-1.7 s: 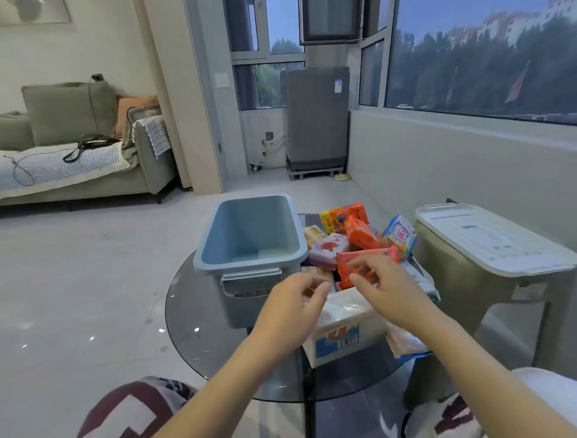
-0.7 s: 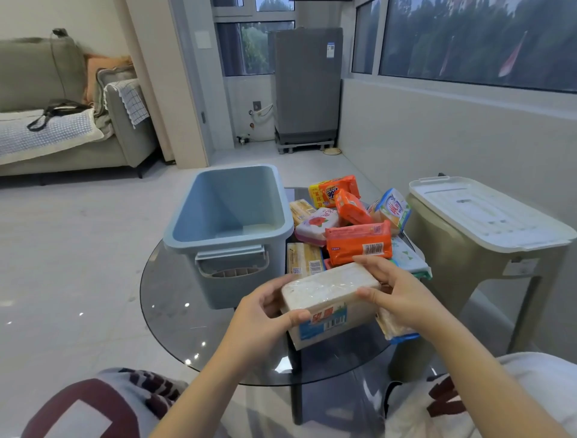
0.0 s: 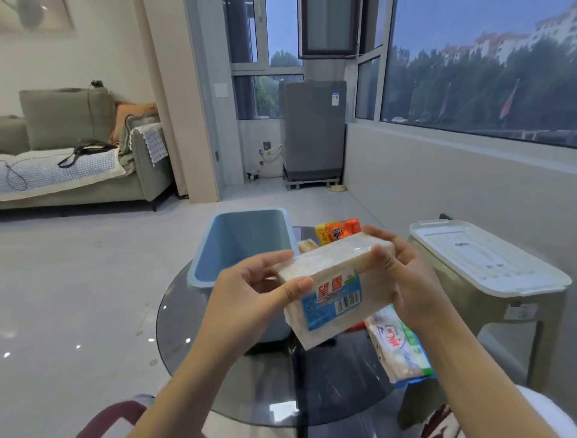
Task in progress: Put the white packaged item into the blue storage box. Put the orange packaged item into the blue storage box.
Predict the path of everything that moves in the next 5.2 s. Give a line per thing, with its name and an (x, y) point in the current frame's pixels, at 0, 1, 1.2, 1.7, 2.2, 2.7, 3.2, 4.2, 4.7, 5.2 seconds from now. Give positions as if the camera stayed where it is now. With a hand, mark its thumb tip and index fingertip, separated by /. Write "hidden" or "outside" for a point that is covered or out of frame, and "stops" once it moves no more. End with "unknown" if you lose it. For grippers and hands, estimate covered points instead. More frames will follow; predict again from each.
white wrapped soap block: (336, 289) (244, 225) (249, 242) (259, 270) (276, 261) (276, 260) (268, 230) stops
orange soap pack: (356, 248) (356, 248) (356, 248) (356, 248) (356, 248) (356, 248) (356, 248) (358, 250) (335, 226) (326, 210)
orange soap pack: (365, 280) (365, 280) (365, 280) (365, 280) (365, 280) (365, 280) (365, 280) (365, 280) (363, 281) (368, 255)
left hand: (308, 289)/(299, 256) (253, 205)/(238, 227) (257, 224)/(240, 242) (272, 258)/(255, 264) (277, 252)/(269, 263) (277, 244)/(268, 256) (276, 211)/(283, 208) (361, 239)/(345, 243) (337, 219)/(327, 211) (323, 204)/(311, 200)
right hand: (378, 254)/(358, 232) (278, 203)/(280, 198) (283, 227)/(287, 214) (284, 235)/(289, 220) (288, 233)/(293, 219) (289, 233)/(294, 217) (311, 235)/(307, 224) (372, 243)/(363, 246) (356, 268)/(354, 265) (360, 243)/(360, 248)

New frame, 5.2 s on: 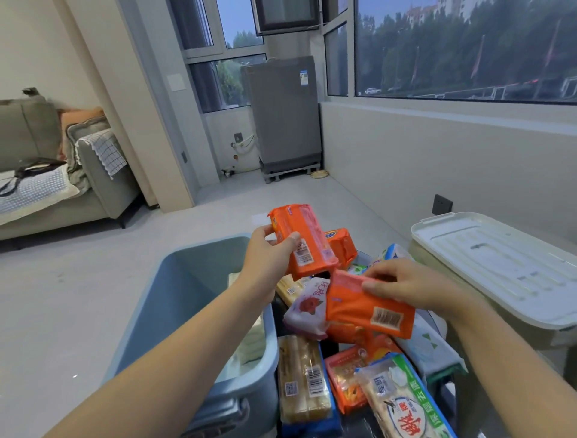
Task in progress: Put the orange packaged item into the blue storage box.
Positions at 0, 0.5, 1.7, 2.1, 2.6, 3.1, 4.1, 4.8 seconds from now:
orange soap pack: (303, 239) (320, 249) (216, 280) (220, 338) (223, 339) (233, 346) (237, 361) (242, 366)
orange soap pack: (370, 305) (371, 248) (217, 330) (220, 352) (224, 377) hidden hidden hidden
left hand: (297, 232)/(281, 225) (318, 244)/(305, 234) (212, 268)/(222, 278) (220, 329)/(227, 343) (224, 321)/(234, 343) (238, 334)/(241, 352) (240, 363)/(241, 373) (258, 345)/(246, 361)
right hand: (356, 284)/(356, 288) (382, 231)/(359, 251) (255, 267)/(250, 262) (246, 291)/(253, 264) (247, 296)/(253, 264) (246, 298)/(252, 263) (241, 305)/(248, 265) unknown

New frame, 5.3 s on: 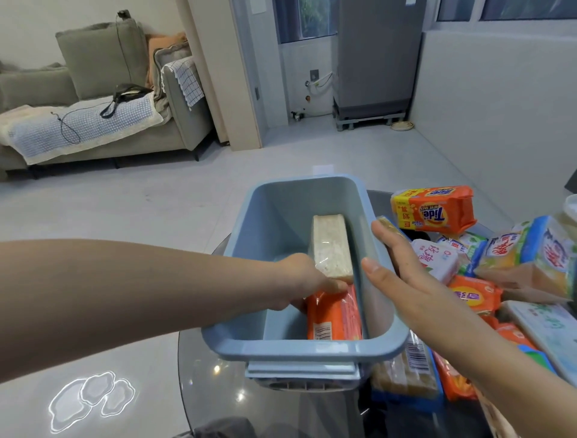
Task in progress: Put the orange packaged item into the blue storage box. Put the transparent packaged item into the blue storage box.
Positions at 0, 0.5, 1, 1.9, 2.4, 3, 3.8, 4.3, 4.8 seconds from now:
clear soap pack with green stripe: (494, 417) (494, 417) (494, 417) (494, 417) (521, 430) outside (474, 388) (442, 368) (444, 353)
left hand: (348, 288)/(331, 287) (350, 255)/(339, 271) (375, 208)/(374, 203) (463, 241)/(430, 245) (496, 258)/(466, 265) (552, 331)/(530, 317) (494, 382)/(487, 354) (457, 361)/(450, 343) (454, 341)/(446, 327)

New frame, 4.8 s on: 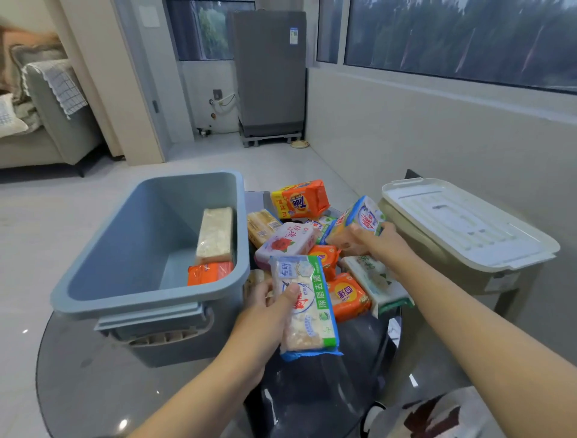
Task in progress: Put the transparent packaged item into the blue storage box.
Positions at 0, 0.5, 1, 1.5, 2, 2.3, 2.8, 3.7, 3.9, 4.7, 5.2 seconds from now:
clear soap pack with green stripe: (305, 303) (291, 331) (263, 378) (247, 400) (277, 367) (286, 362) (307, 336) (184, 238) (192, 255) (208, 260) (215, 258)
clear amber soap pack with blue edge: (256, 283) (256, 283) (256, 297) (276, 352) (302, 414) outside outside (165, 276) hidden hidden hidden
left hand: (297, 284)/(296, 277) (279, 303)/(285, 297) (250, 338)/(257, 334) (232, 355)/(236, 352) (259, 337)/(265, 341) (268, 336)/(281, 324) (292, 302)/(305, 273) (181, 230)/(200, 241) (191, 252)/(196, 263) (220, 230)/(217, 257) (214, 231)/(239, 249)
right hand: (351, 225)/(371, 224) (326, 245)/(331, 232) (266, 286)/(258, 269) (267, 319)/(254, 291) (294, 307)/(286, 310) (288, 347)/(291, 367) (312, 314)/(310, 318) (186, 218)/(212, 231) (194, 242)/(215, 242) (222, 213)/(218, 204) (226, 212)/(218, 198)

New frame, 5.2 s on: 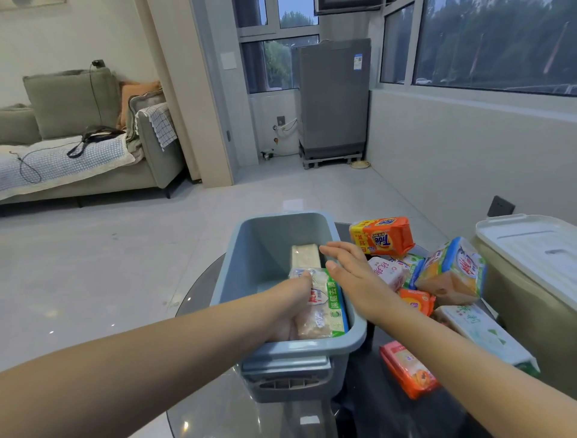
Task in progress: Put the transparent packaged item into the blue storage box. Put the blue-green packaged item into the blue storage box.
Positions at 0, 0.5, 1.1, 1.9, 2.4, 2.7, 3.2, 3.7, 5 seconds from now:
blue-green soap multipack: (452, 272) (452, 272) (452, 272) (465, 269) (501, 240) (475, 229) (289, 213) (264, 255) (266, 281)
left hand: (311, 274)/(335, 293) (312, 261)/(307, 281) (435, 249)/(417, 242) (469, 256)/(459, 258) (481, 231)/(482, 218) (446, 219)/(453, 203) (275, 205)/(282, 197) (264, 243)/(255, 246) (241, 238)/(235, 221)
right hand: (325, 258)/(315, 242) (331, 266)/(320, 246) (462, 260)/(443, 247) (470, 269)/(458, 277) (498, 242)/(501, 238) (468, 234)/(462, 221) (294, 215)/(291, 208) (276, 249)/(285, 249) (269, 282)/(276, 260)

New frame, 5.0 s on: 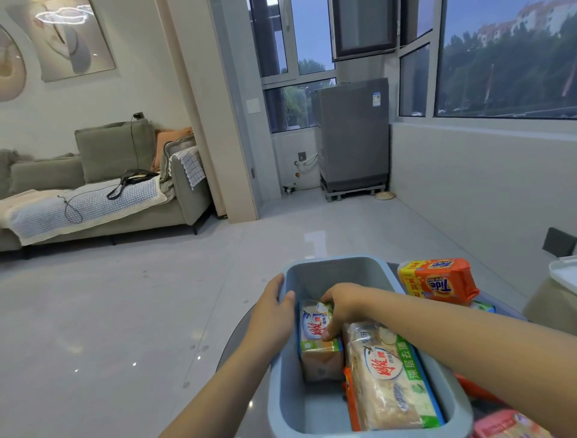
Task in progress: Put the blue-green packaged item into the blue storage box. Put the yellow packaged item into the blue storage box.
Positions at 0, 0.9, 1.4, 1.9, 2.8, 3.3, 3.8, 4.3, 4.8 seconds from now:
blue-green soap multipack: (320, 338) (334, 346) stops
yellow-orange Tide soap pack: (437, 281) (437, 281) (434, 280) (452, 260) (331, 319) (315, 362) (322, 382) (325, 395) (325, 393)
left hand: (289, 288)/(280, 268) (363, 288)/(346, 265) (415, 287)/(405, 272) (407, 264)/(395, 252) (311, 280)/(315, 286) (296, 316)/(298, 322) (299, 332)/(284, 298) (296, 331)/(284, 303) (294, 329)/(284, 304)
right hand: (320, 336)/(323, 309) (420, 264)/(420, 256) (427, 277)/(435, 262) (450, 250)/(453, 234) (324, 272)/(315, 290) (307, 322)/(311, 330) (302, 347)/(319, 350) (316, 373)/(306, 346) (321, 359)/(335, 335)

